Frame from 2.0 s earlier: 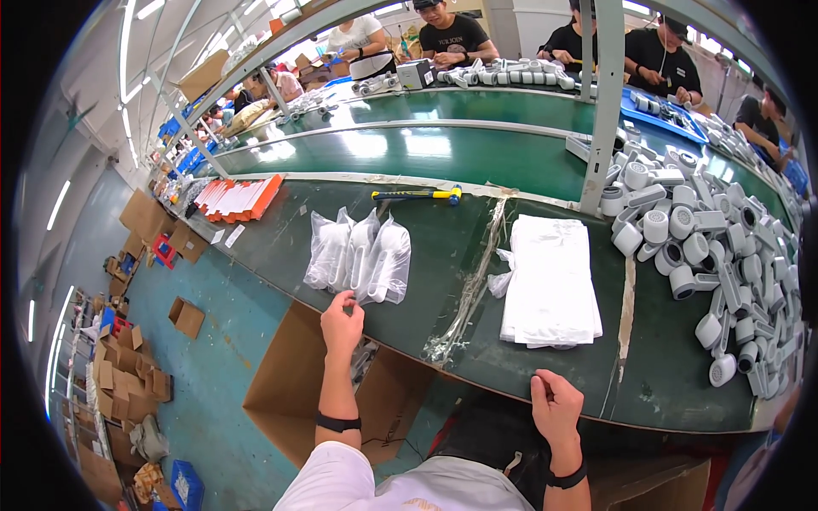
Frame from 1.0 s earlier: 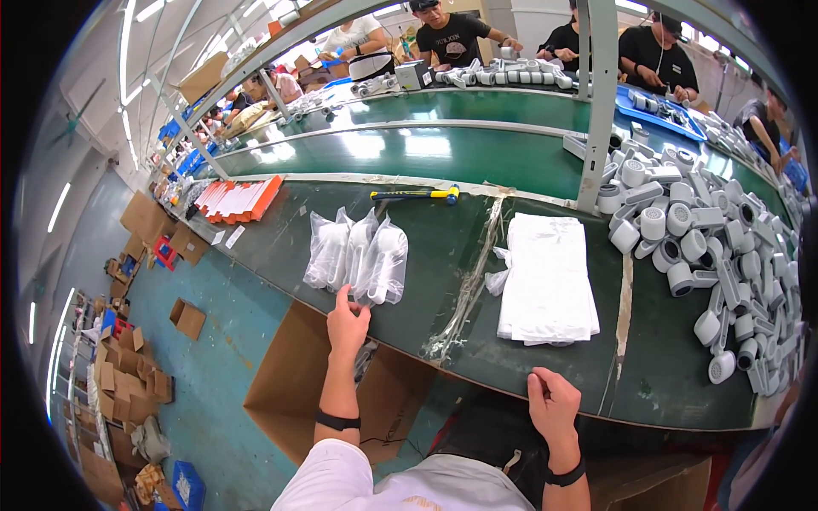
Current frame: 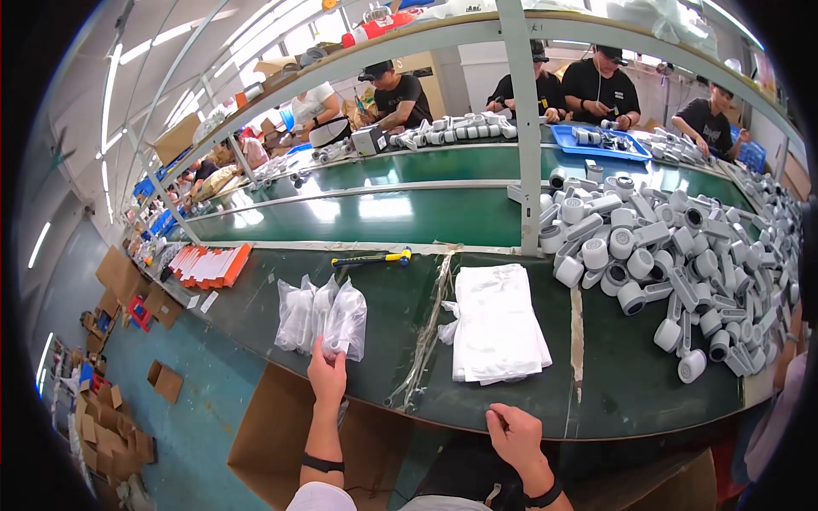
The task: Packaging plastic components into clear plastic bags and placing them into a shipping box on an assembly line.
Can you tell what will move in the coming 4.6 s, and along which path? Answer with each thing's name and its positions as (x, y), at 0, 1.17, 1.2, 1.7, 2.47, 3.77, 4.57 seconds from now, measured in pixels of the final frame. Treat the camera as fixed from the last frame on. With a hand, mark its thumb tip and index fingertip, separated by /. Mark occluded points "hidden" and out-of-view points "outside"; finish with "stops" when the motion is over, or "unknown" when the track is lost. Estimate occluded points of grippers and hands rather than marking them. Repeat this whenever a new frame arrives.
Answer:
white handheld fan: (642, 295) (642, 295) (642, 295) (636, 296) (590, 360) (505, 378) (528, 348)
clear plastic bag: hidden (495, 316) (499, 316) (501, 318) (499, 321) (501, 327) (522, 356)
left hand: (342, 356)/(323, 337) (488, 365)/(485, 349) (486, 363)/(483, 349) (487, 361)/(483, 355) (492, 342)/(492, 332) (490, 363)/(500, 349) (495, 378)/(490, 353)
right hand: (490, 413)/(494, 408) (628, 362)/(635, 351) (636, 357)/(644, 347) (649, 302)/(646, 285) (596, 371)/(595, 357) (507, 387)/(513, 359) (527, 361)/(528, 345)

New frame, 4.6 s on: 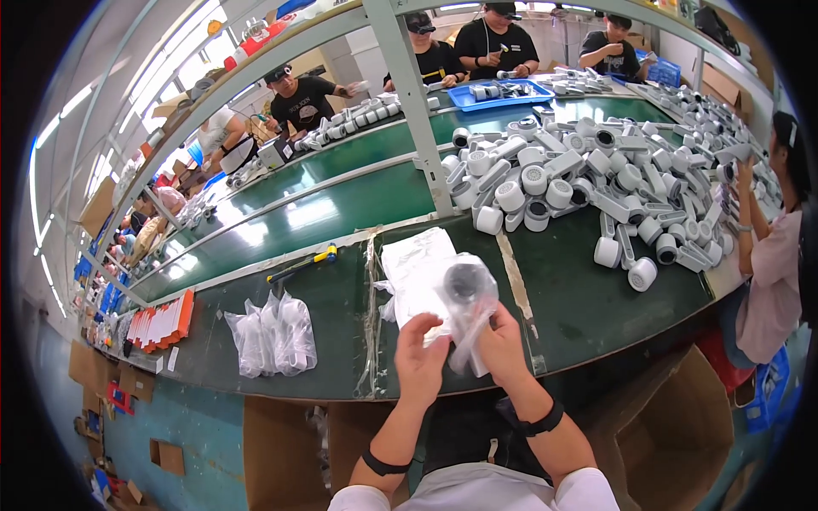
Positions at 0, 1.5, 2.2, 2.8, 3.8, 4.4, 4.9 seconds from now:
white handheld fan: (468, 301) (400, 316) (385, 307) (386, 299) (370, 306) (317, 322) (316, 328)
clear plastic bag: (464, 310) (397, 314) (385, 307) (387, 299) (371, 306) (320, 321) (318, 327)
left hand: (445, 338)/(433, 317) (404, 319)/(414, 301) (394, 310)/(401, 294) (411, 312)/(392, 293) (380, 311)/(379, 295) (328, 340)/(310, 333) (260, 338)/(240, 338)
right hand: (471, 314)/(468, 299) (443, 337)/(444, 329) (474, 330)/(480, 318) (441, 325)/(449, 318) (415, 348)/(422, 344) (458, 368)/(462, 367) (464, 372)/(468, 369)

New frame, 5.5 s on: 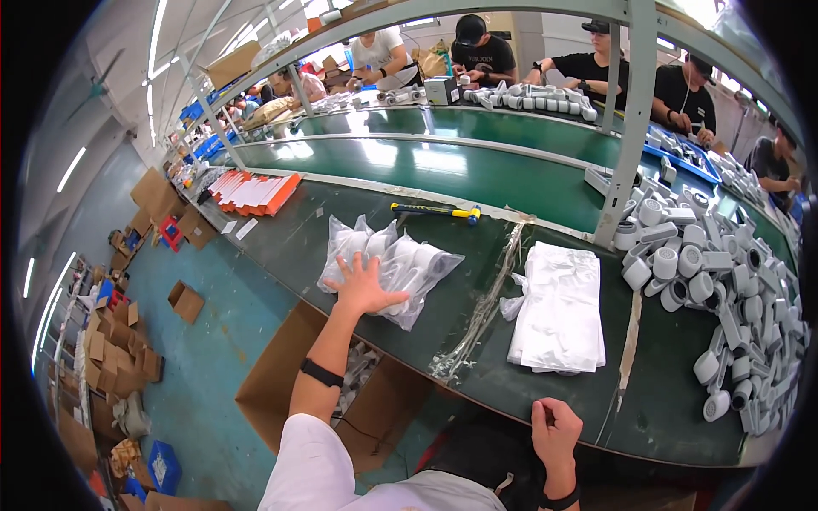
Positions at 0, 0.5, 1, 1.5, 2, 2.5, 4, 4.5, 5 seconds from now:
bunch of bagged white handheld fans: (382, 264) (383, 260) (384, 261) (385, 261) (387, 260) (386, 260) (309, 383) (334, 400) (351, 390)
left hand: (406, 298)/(372, 257) (390, 291)/(370, 257) (389, 292)/(374, 264) (392, 292)/(377, 268) (391, 290)/(378, 266) (391, 291)/(376, 271) (328, 396)/(310, 396) (346, 407)/(331, 412) (325, 391)/(323, 392)
right hand: (538, 402)/(542, 403) (537, 403)/(541, 404) (536, 404)/(540, 404) (536, 404)/(540, 404) (535, 403)/(539, 404) (536, 402)/(540, 403) (558, 400)/(560, 406) (576, 412)/(583, 414) (554, 411)/(554, 413)

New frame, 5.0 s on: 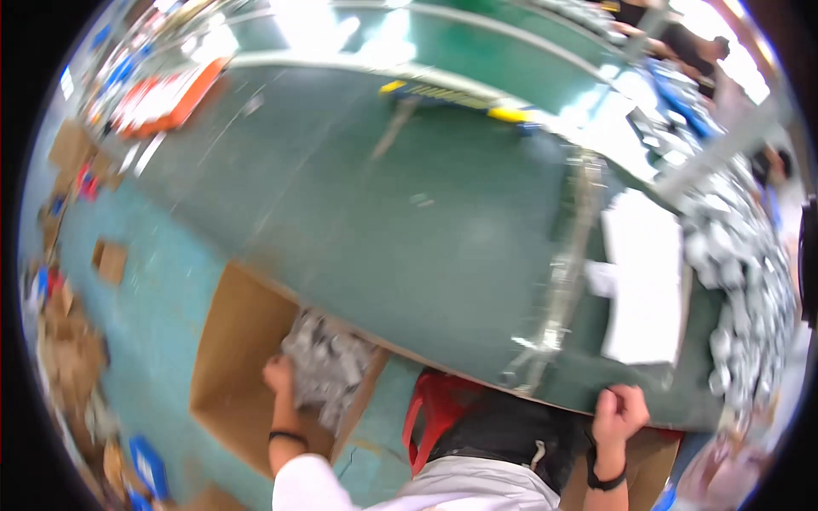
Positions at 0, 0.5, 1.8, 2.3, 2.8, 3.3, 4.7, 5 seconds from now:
white handheld fan: (745, 390) (745, 390) (675, 439) (633, 447) (638, 395) (683, 362) (711, 349) (710, 344)
clear plastic bag: hidden hidden hidden hidden hidden (650, 278) (664, 294) (665, 295)
left hand: (283, 355)/(279, 355) (431, 328)/(439, 319) (601, 461)/(637, 403) (595, 461)/(627, 421) (611, 441)/(651, 388) (622, 346)/(626, 332) (653, 314)/(646, 306) (660, 324)/(654, 318)
right hand: (611, 390)/(612, 392) (646, 392)/(650, 388) (672, 441)/(687, 406) (654, 446)/(694, 406) (636, 407)/(650, 397) (658, 378)/(667, 368) (659, 366)/(663, 353) (657, 358)/(661, 345)

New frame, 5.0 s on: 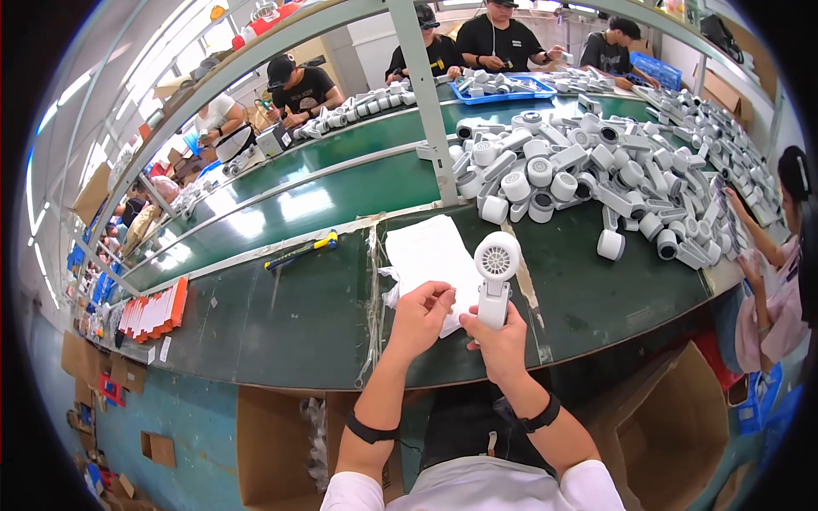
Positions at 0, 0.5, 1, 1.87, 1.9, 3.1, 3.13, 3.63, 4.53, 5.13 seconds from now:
white handheld fan: (496, 273) (492, 332) (466, 336) (460, 338) (460, 337) (453, 284) (459, 279) (472, 281) (391, 303) (286, 312)
clear plastic bag: (435, 275) (435, 274) (442, 274) (441, 273) (441, 273) (454, 273) (460, 270) (476, 301) (394, 310) (288, 316)
left hand: (451, 294)/(453, 292) (448, 288)/(446, 289) (441, 299)/(443, 299) (439, 297)/(443, 297) (439, 297)/(443, 297) (480, 331)/(483, 326) (484, 335)/(487, 330) (444, 312)/(436, 291) (392, 322)/(395, 302) (295, 329)/(277, 328)
right hand: (463, 317)/(477, 304) (490, 361)/(497, 328) (489, 360)/(490, 304) (489, 358)/(475, 295) (490, 356)/(476, 294) (463, 325)/(481, 279) (465, 322)/(486, 276) (485, 309)/(485, 289) (453, 338)/(454, 327) (476, 361)/(479, 357)

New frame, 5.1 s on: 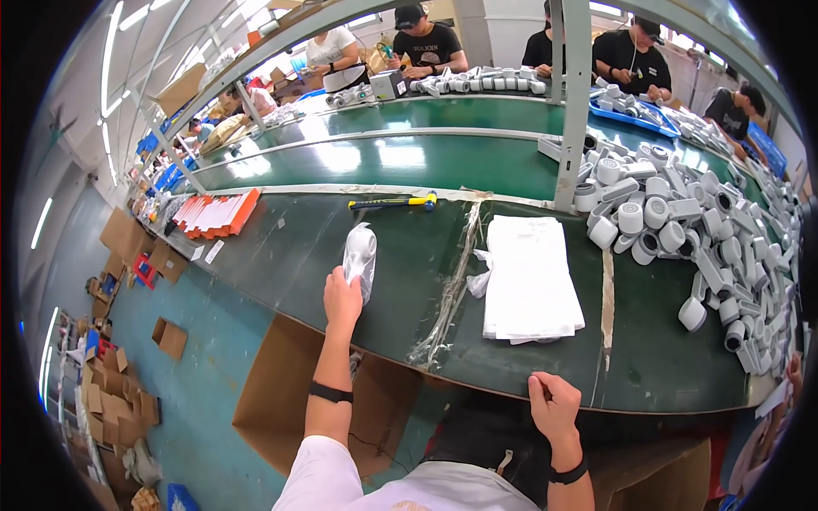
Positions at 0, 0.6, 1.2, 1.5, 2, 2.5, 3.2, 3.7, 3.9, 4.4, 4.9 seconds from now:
white handheld fan: (694, 304) (694, 304) (696, 306) (684, 307) (634, 344) (616, 346) (604, 314) (614, 315) (613, 313) (579, 407) (558, 364)
clear plastic bag: hidden hidden hidden (533, 277) (537, 276) (541, 274) (542, 296) (555, 312) (554, 313) (570, 327) (547, 326)
left hand: (361, 277)/(342, 269) (354, 298)/(333, 280) (489, 331)/(490, 310) (518, 325)/(517, 312) (519, 311)/(517, 305) (538, 314)/(535, 304) (543, 317)/(545, 316) (561, 354)/(558, 330) (558, 354)/(556, 333) (558, 337)/(561, 332) (536, 337)/(543, 334)
right hand: (533, 378)/(537, 375) (537, 382)/(541, 379) (689, 316)/(710, 304) (665, 311)/(686, 307) (655, 344)/(654, 326) (591, 384)/(608, 358) (569, 336)/(589, 331) (588, 342)/(604, 332) (588, 342)/(606, 330) (577, 431)/(610, 371) (567, 388)/(573, 350)

